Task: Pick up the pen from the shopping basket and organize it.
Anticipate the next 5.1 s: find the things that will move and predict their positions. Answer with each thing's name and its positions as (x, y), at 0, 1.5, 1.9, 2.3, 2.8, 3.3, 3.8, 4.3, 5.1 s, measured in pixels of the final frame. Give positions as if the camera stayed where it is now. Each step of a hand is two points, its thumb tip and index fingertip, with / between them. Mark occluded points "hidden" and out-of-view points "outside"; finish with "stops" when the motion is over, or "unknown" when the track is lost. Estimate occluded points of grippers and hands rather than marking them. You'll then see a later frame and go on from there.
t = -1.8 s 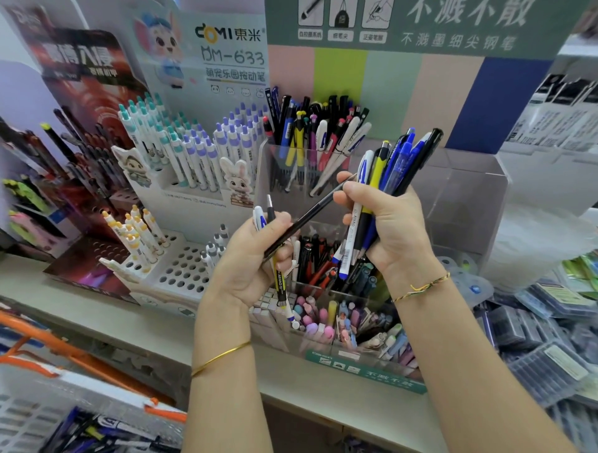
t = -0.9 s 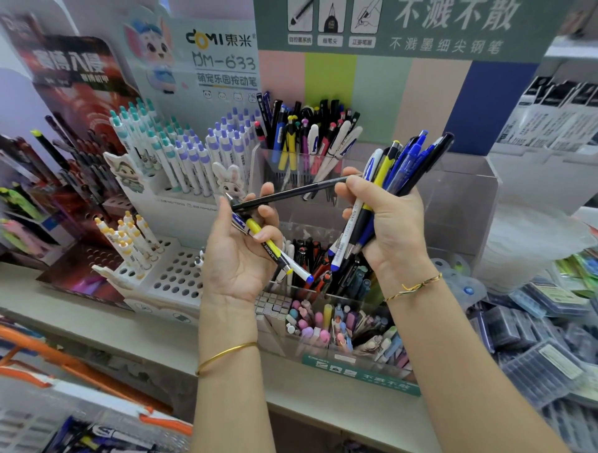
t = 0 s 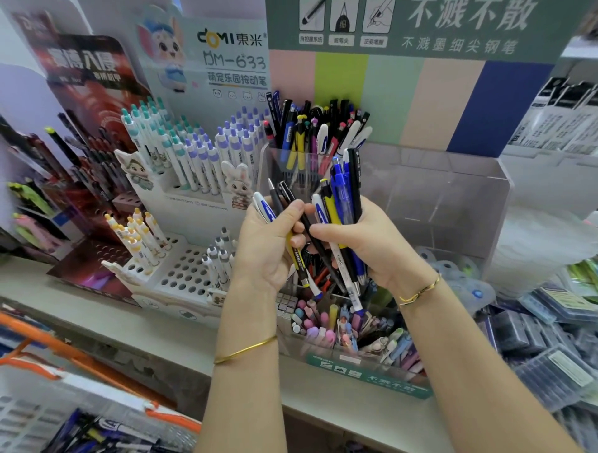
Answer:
bunch of blue, yellow, white and black pens: (340, 217) (353, 217) (373, 204) (374, 195) (365, 210) (373, 206) (390, 199) (365, 192) (312, 194)
slim black pen: (308, 229) (336, 229) (352, 206) (353, 200) hidden hidden hidden (340, 162) hidden
white pen with blue clip: (285, 243) (284, 206) (296, 209) (321, 256) (371, 248) (374, 250) (403, 240) (374, 230) (304, 232)
thick black capped pen: (356, 191) (368, 192) (397, 176) (399, 162) (378, 176) (374, 175) (387, 175) (399, 175) (377, 106)
left hand: (300, 206)/(293, 199) (293, 213)/(304, 180) (312, 207)/(307, 210) (336, 212)/(344, 207) (344, 203)/(378, 203) (343, 176)/(394, 186) (403, 168)/(404, 173) (384, 172)/(385, 163) (325, 175)/(333, 173)
right hand: (310, 230)/(314, 202) (319, 225)/(322, 223) (349, 170)/(340, 195) (340, 195)/(348, 183) (338, 198)/(351, 201) (345, 181)/(383, 208) (406, 157)/(387, 179) (396, 142)/(388, 162) (381, 101)/(409, 66)

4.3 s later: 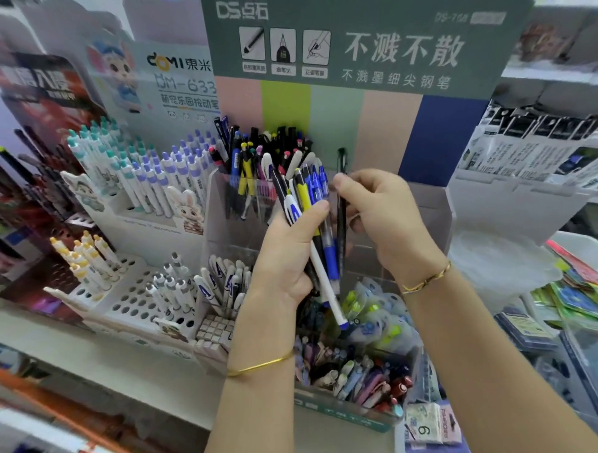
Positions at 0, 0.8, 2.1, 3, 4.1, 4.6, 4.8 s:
bunch of blue, yellow, white and black pens: (308, 222) (248, 226) (285, 214) (282, 213) (295, 215) (304, 203) (292, 199)
slim black pen: (282, 191) hidden (261, 185) (255, 182) (271, 181) (287, 170) (273, 167)
white pen with blue clip: (317, 262) (238, 266) (292, 255) (285, 255) (300, 253) (313, 243) (302, 239)
thick black capped pen: (342, 205) (316, 137) hidden hidden hidden hidden hidden
blue clear-barrel pen: hidden (253, 229) (332, 197) hidden hidden hidden hidden
blue clear-barrel pen: hidden hidden (303, 239) (297, 230) (308, 225) (328, 205) (374, 138)
left hand: (325, 203)/(330, 193) (257, 208)/(272, 204) (316, 207)/(298, 189) (307, 206)/(294, 187) (318, 209)/(310, 193) (336, 192)/(329, 179) (320, 195)/(309, 184)
right hand: (336, 173)/(332, 192) (319, 133)/(344, 99) (348, 150)/(354, 137) (351, 160)/(338, 139) (341, 148)/(351, 144) (325, 176)/(327, 181) (400, 97)/(404, 104)

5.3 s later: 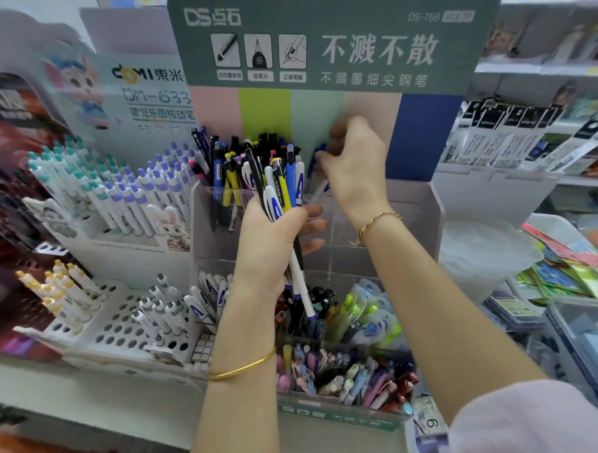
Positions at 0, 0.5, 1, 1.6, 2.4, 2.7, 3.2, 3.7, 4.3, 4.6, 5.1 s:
bunch of blue, yellow, white and black pens: (280, 210) (276, 215) (276, 213) (279, 209) (280, 214) (290, 215) (277, 216) (290, 214) (279, 221) (289, 221) (282, 223)
slim black pen: (258, 177) (253, 187) (251, 185) (258, 179) (259, 181) (270, 185) (257, 184) (271, 180) (257, 183) (272, 185) (270, 187)
white pen with blue clip: (299, 191) (326, 180) (313, 177) hidden hidden hidden hidden hidden hidden hidden hidden
blue and black pen: (291, 182) (284, 187) (288, 187) (320, 176) (308, 175) hidden hidden hidden hidden hidden hidden
yellow and black pen: hidden hidden hidden (287, 192) (288, 198) (305, 204) (327, 155) (310, 188) stops
white pen with blue clip: hidden hidden hidden hidden hidden (288, 200) (271, 206) (289, 212) (287, 238) (294, 238) (345, 153)
yellow and black pen: hidden hidden hidden hidden hidden hidden hidden hidden (271, 190) (284, 190) (280, 192)
left hand: (303, 206)/(297, 190) (298, 214)/(289, 198) (299, 206)/(289, 200) (303, 202)/(297, 195) (300, 206)/(293, 203) (317, 199)/(314, 193) (295, 208)/(296, 204) (314, 198)/(312, 191) (296, 205)/(300, 203) (304, 203)/(313, 200) (296, 201)/(315, 201)
right hand: (322, 154)/(330, 138) (340, 141)/(341, 149) (314, 147)/(330, 137) (330, 150)/(333, 140) (341, 143)/(331, 131) (295, 191)/(311, 202) (321, 134)/(336, 135) (326, 147)/(334, 167) (332, 145)/(341, 146) (341, 147)/(346, 148) (371, 103)/(366, 115)

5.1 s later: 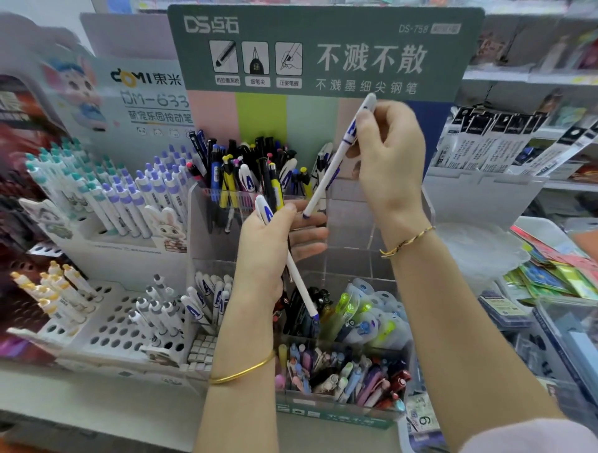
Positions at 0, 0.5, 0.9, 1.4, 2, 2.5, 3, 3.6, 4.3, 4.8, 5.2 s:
bunch of blue, yellow, white and black pens: (278, 224) (282, 226) (294, 228) (277, 232) (288, 235) hidden hidden hidden hidden hidden hidden
slim black pen: (266, 189) (277, 191) (296, 191) (273, 198) (290, 197) (368, 141) (327, 190) hidden hidden hidden hidden
white pen with blue clip: (288, 258) (288, 261) (299, 264) (281, 263) (286, 258) (287, 260) (295, 247) (325, 179) (319, 191) hidden hidden
white pen with blue clip: (339, 156) (323, 191) (316, 189) (316, 189) (316, 189) (316, 189) (316, 189) hidden hidden hidden hidden
yellow and black pen: (277, 194) (286, 196) (305, 196) (341, 149) (323, 195) (323, 195) hidden hidden hidden hidden hidden
left hand: (292, 202)/(310, 203) (297, 202)/(312, 201) (317, 199)/(335, 210) (289, 201)/(309, 211) (302, 208)/(316, 212) (296, 202)/(308, 208) (291, 232)/(290, 209) (317, 208)/(308, 196) (297, 216)/(296, 200) (253, 269)/(253, 250) outside
right hand: (365, 109)/(360, 120) (322, 165)/(334, 168) (304, 183)/(307, 199) (350, 122)/(355, 128) (343, 148)/(346, 157) (385, 109)/(379, 115) (326, 164)/(343, 156) (331, 143)/(334, 145) (324, 157)/(328, 157) (287, 219)/(272, 211) outside

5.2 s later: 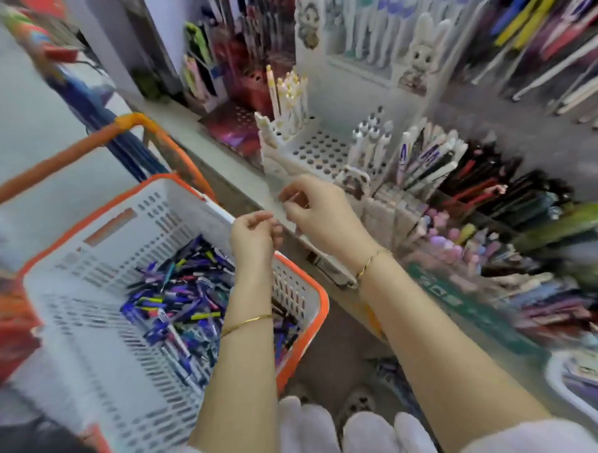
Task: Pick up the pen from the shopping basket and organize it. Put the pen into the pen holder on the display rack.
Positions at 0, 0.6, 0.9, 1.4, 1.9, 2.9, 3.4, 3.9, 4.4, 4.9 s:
bunch of blue, teal and pink pens: hidden hidden hidden hidden (201, 317) (183, 298) (170, 300) (167, 303) (188, 223) (434, 64)
teal and black pen: hidden hidden hidden hidden hidden hidden hidden hidden (235, 277) (467, 175)
blue clear-barrel pen: hidden hidden hidden hidden hidden (145, 282) (133, 285) (130, 287) (140, 205) (377, 1)
left hand: (265, 229)/(270, 216) (230, 312)/(192, 334) (236, 287)/(184, 305) (226, 288)/(176, 306) (215, 309)/(184, 316) (181, 287)/(174, 282) (175, 285)/(172, 285) (169, 287)/(169, 284) (188, 202)/(185, 198) (450, 31)/(458, 18)
right hand: (290, 200)/(280, 197) (242, 279)/(234, 282) (246, 278)/(240, 281) (243, 280)/(238, 282) (238, 284)/(232, 288) (210, 266)/(205, 272) (194, 264)/(192, 271) (189, 266)/(185, 271) (243, 220)/(228, 228) (474, 111)/(454, 137)

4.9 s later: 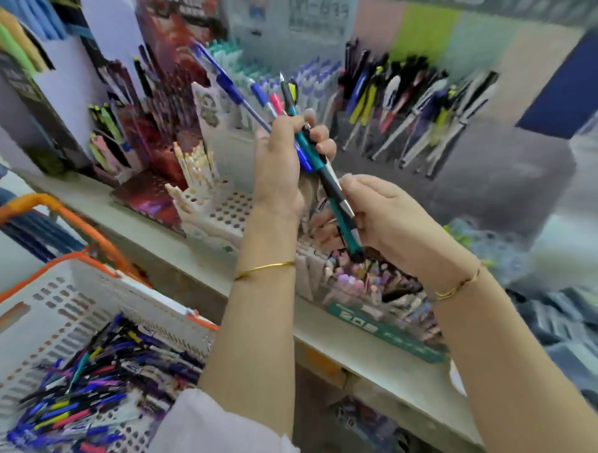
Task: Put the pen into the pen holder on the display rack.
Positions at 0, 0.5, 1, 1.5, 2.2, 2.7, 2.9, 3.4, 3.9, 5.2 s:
bunch of blue, teal and pink pens: (299, 145) (354, 126) (334, 128) (330, 144) (298, 162) (308, 186) (310, 187) (308, 187) (338, 183) (380, 176)
white pen with black grip: (336, 191) (379, 145) (401, 144) (422, 146) (468, 133) (391, 153) (380, 148) (378, 123) (461, 103) (504, 126)
teal and black pen: (344, 224) (397, 184) (394, 181) (386, 187) (402, 149) (377, 161) (365, 162) hidden hidden hidden
yellow and black pen: hidden hidden hidden hidden hidden (331, 150) (340, 143) (339, 146) (418, 144) (473, 152)
blue clear-barrel pen: (245, 105) (296, 85) (293, 75) (296, 90) (258, 133) (274, 157) (272, 153) (271, 150) (311, 143) (477, 133)
left hand: (305, 123)/(306, 115) (357, 104)/(346, 95) (341, 110)/(319, 85) (337, 128)/(318, 109) (312, 145)/(312, 140) (324, 179)/(329, 175) (335, 179)/(327, 167) (334, 183)/(330, 165) (354, 187)/(368, 154) (397, 179)/(400, 148)
right hand: (333, 177)/(324, 198) (394, 164)/(378, 175) (395, 165)/(399, 157) (399, 168)/(409, 162) (376, 158)/(367, 146) (361, 180)/(363, 170) (345, 144)/(336, 163) (346, 125)/(347, 139) (428, 107)/(430, 115) (437, 142)/(455, 142)

